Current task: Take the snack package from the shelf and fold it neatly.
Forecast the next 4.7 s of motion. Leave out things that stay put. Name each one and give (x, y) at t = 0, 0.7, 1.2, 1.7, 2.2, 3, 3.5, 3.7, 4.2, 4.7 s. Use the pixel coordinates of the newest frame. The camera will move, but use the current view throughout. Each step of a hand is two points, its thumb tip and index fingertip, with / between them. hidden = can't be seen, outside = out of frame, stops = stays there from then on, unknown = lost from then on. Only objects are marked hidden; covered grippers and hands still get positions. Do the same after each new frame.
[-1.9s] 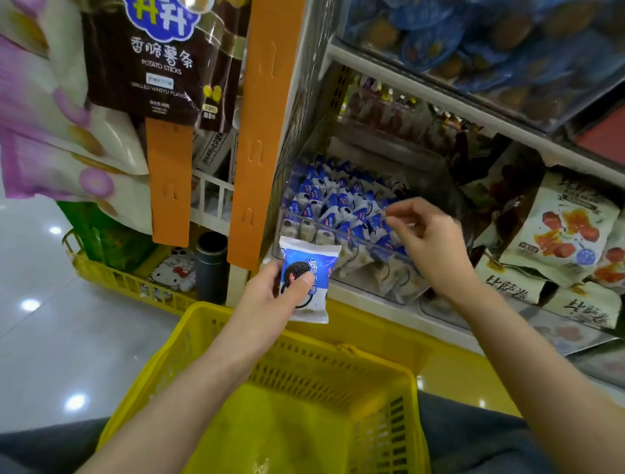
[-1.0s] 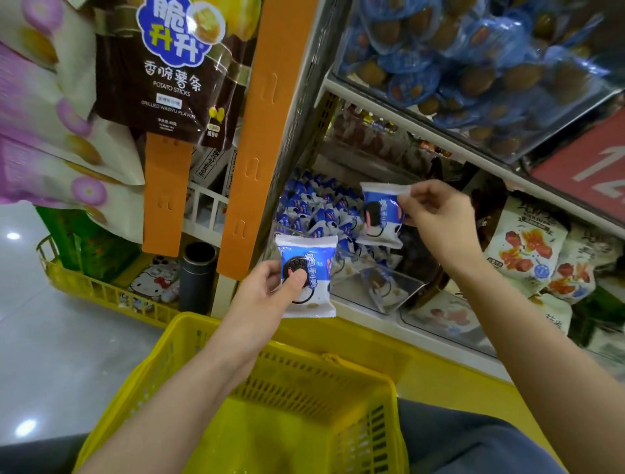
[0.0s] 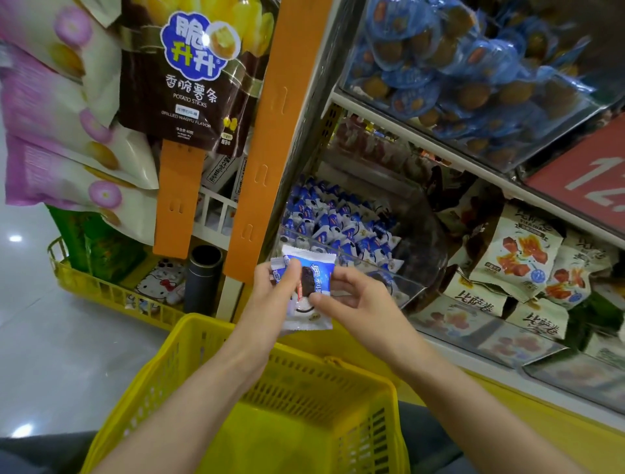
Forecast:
blue and white cookie packet: (279, 277) (381, 255) (358, 273) hidden hidden hidden hidden hidden hidden hidden
blue and white cookie packet: (308, 286) (297, 282) (301, 282) (304, 296) (300, 336) (308, 303) (306, 343) (311, 350) (308, 299) (305, 300)
left hand: (300, 260)/(300, 260) (292, 271)/(292, 257) (295, 273)/(296, 254) (299, 278)/(300, 271) (302, 300)/(302, 315) (288, 289)/(293, 291) (305, 306)/(310, 318) (306, 308)/(308, 324) (286, 288)/(305, 309) (296, 297)/(307, 290)
right hand: (307, 294)/(310, 271) (383, 248)/(388, 240) (353, 256)/(358, 265) (347, 247)/(341, 246) (311, 308)/(308, 318) (320, 319)/(318, 312) (305, 315)/(304, 313) (306, 314)/(306, 315) (325, 300)/(326, 302) (323, 302)/(321, 291)

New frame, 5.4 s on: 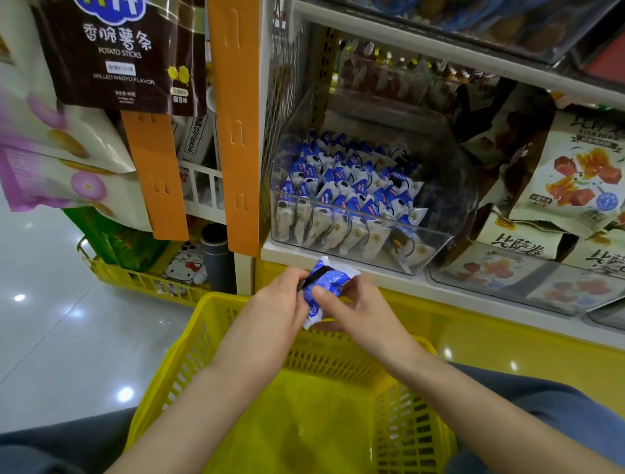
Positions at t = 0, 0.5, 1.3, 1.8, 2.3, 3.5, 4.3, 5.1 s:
blue and white cookie packet: (324, 289) (316, 301) (331, 272) (300, 273) (329, 298) (311, 248) (333, 245) (395, 196)
blue and white cookie packet: (410, 247) (410, 247) (410, 247) (410, 247) (410, 247) (410, 247) (327, 274) (331, 264)
left hand: (308, 286)/(314, 268) (310, 282)/(302, 277) (336, 285)/(327, 260) (297, 255)/(312, 264) (335, 286)/(337, 273) (317, 245)/(304, 229) (345, 271)/(337, 238) (331, 250)/(334, 234)
right hand: (310, 289)/(319, 282) (301, 307)/(315, 291) (319, 285)/(332, 267) (315, 284)/(317, 260) (343, 256)/(331, 270) (386, 221)/(390, 212) (337, 231)/(330, 229) (406, 183)/(394, 201)

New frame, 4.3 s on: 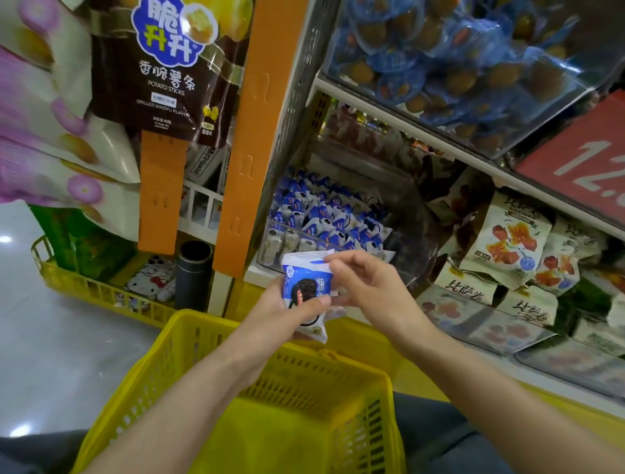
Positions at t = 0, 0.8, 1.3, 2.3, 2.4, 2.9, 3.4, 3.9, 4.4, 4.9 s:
blue and white cookie packet: (323, 274) (375, 239) (384, 249) hidden hidden hidden hidden hidden hidden hidden
blue and white cookie packet: (306, 300) (310, 291) (307, 289) (305, 305) (304, 312) (288, 334) (305, 300) (304, 298) (300, 306) (294, 315)
left hand: (332, 297)/(325, 268) (322, 277)/(324, 264) (316, 275)/(315, 258) (320, 301)/(320, 277) (318, 313)/(319, 289) (299, 294)/(301, 312) (312, 306)/(305, 300) (312, 304)/(320, 289) (310, 313)/(310, 291) (295, 304)/(298, 290)
right hand: (328, 262)/(322, 259) (385, 229)/(374, 242) (380, 251)/(386, 244) (322, 276)/(313, 277) (314, 292)/(313, 288) (303, 307)/(308, 309) (336, 284)/(337, 289) (327, 285)/(310, 289) (312, 308)/(300, 295) (299, 314)/(298, 298)

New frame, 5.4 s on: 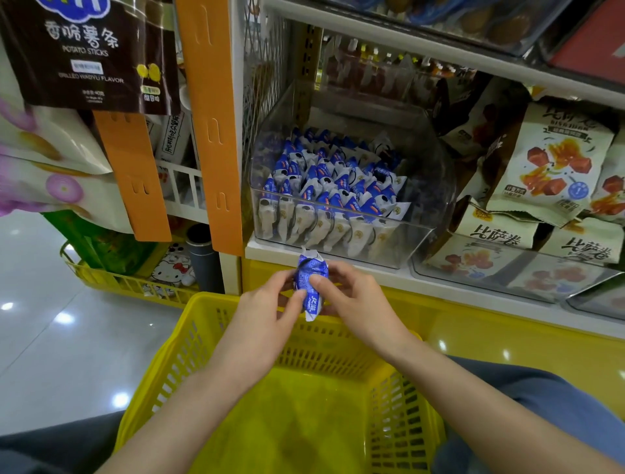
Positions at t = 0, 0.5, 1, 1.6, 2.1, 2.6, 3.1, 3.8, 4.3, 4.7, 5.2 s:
blue and white cookie packet: (311, 283) (307, 283) (300, 281) (407, 175) (404, 194) (395, 214) hidden hidden hidden hidden hidden
blue and white cookie packet: hidden hidden hidden hidden hidden hidden (289, 150) (291, 140) (291, 287) (295, 305) (303, 310)
left hand: (301, 285)/(308, 269) (314, 276)/(317, 270) (282, 262)/(288, 264) (321, 203)/(328, 186) (320, 200)/(321, 201) (299, 194)/(306, 190) (278, 214)/(292, 180) (280, 219)/(288, 184) (293, 271)/(293, 262) (296, 273)/(297, 280) (305, 275)/(309, 284)
right hand: (308, 278)/(303, 266) (292, 295)/(311, 255) (293, 291)/(297, 265) (409, 176)/(416, 159) (391, 192)/(407, 189) (380, 210)/(395, 203) (288, 151)/(289, 145) (307, 104)/(300, 107) (311, 255)/(303, 255) (300, 275)/(299, 276) (307, 273)/(307, 278)

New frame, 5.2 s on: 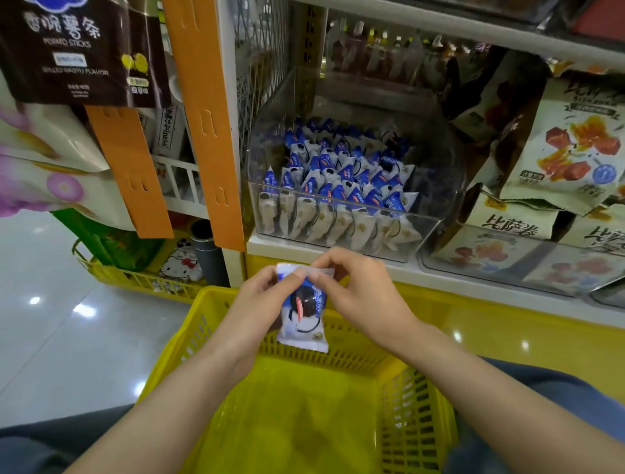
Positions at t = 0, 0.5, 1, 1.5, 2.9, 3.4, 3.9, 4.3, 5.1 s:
blue and white cookie packet: (304, 307) (301, 269) (313, 274) (307, 284) (305, 292) (301, 291) (314, 267) (309, 296) (284, 281)
left hand: (305, 271)/(309, 280) (289, 261)/(288, 250) (329, 274)/(313, 267) (293, 271)/(305, 253) (292, 263)/(300, 277) (282, 256)/(290, 276) (295, 276)/(295, 260) (300, 261)/(311, 265) (263, 243)/(275, 251)
right hand: (307, 269)/(307, 274) (321, 275)/(322, 260) (315, 270)/(316, 250) (304, 283)/(300, 251) (295, 279)/(296, 259) (304, 265)/(300, 258) (334, 246)/(330, 240) (304, 274)/(301, 266) (285, 273)/(283, 261)

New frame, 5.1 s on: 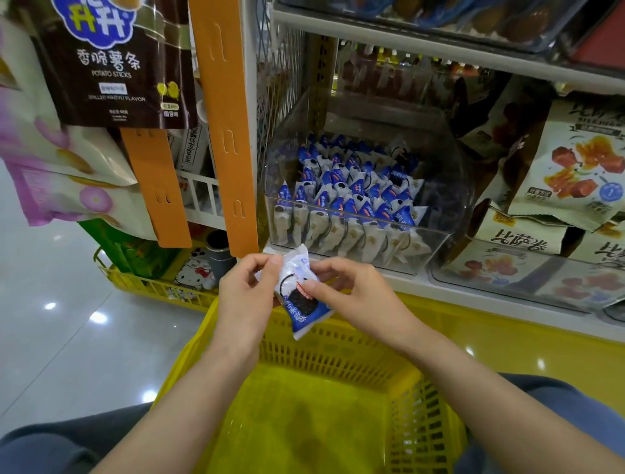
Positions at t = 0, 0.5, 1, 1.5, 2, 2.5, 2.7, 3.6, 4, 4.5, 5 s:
blue and white cookie packet: (298, 291) (302, 271) (252, 230) (243, 216) (231, 215) (273, 235) (274, 246) (295, 172) (315, 156) (298, 157) hidden
blue and white cookie packet: hidden hidden hidden (305, 160) (318, 144) (310, 223) (298, 229) (222, 244) (225, 239) (228, 240) (235, 245)
left hand: (278, 254)/(289, 262) (307, 267)/(305, 253) (254, 223)/(250, 210) (240, 207)/(237, 193) (237, 207)/(226, 198) (261, 235)/(271, 224) (255, 245)/(268, 235) (220, 227)/(218, 223) (221, 224)/(217, 220) (223, 224)/(219, 219) (228, 224)/(230, 220)
right hand: (298, 283)/(298, 272) (311, 276)/(309, 265) (305, 165)/(307, 156) (294, 175)/(316, 175) (321, 130)/(327, 128) (305, 212)/(306, 206) (294, 231)/(295, 223) (296, 165)/(304, 164) (310, 154)/(318, 157) (286, 169)/(300, 173) (281, 146)/(276, 149)

